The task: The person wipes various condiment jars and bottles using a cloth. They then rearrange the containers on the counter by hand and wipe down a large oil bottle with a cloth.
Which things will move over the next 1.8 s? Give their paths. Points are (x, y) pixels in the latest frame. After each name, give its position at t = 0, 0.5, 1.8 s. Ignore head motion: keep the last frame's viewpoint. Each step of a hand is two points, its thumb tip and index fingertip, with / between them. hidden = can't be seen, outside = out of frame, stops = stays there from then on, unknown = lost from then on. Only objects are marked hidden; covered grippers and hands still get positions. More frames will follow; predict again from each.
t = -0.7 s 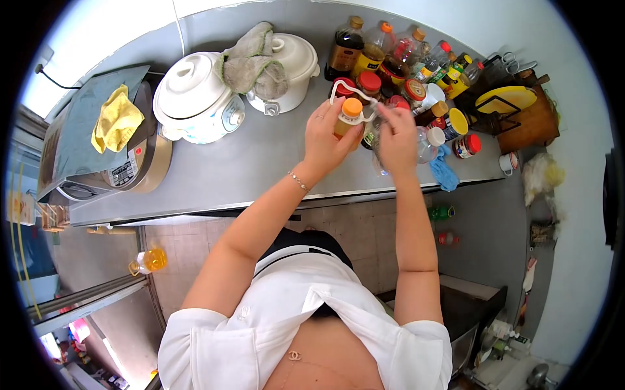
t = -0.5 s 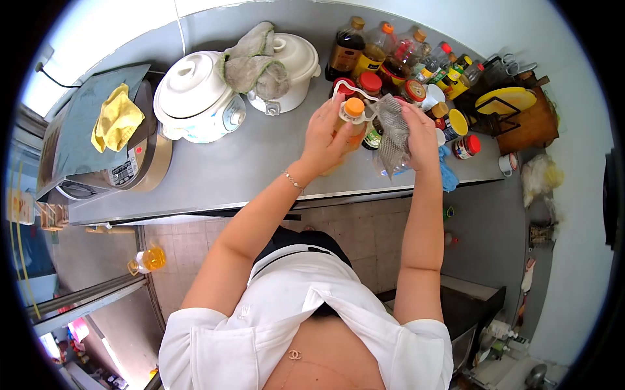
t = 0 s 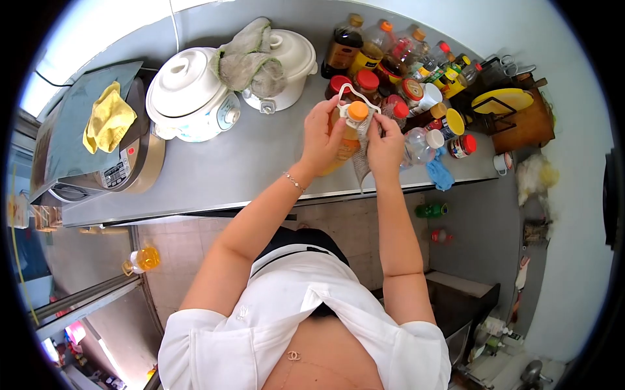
gray wiping cloth: (363, 151) (376, 144) (360, 141)
left hand: (345, 120)/(337, 99) (364, 138)/(355, 101) (339, 117)/(349, 111)
right hand: (370, 116)/(372, 113) (373, 113)/(368, 110) (358, 125)/(380, 126)

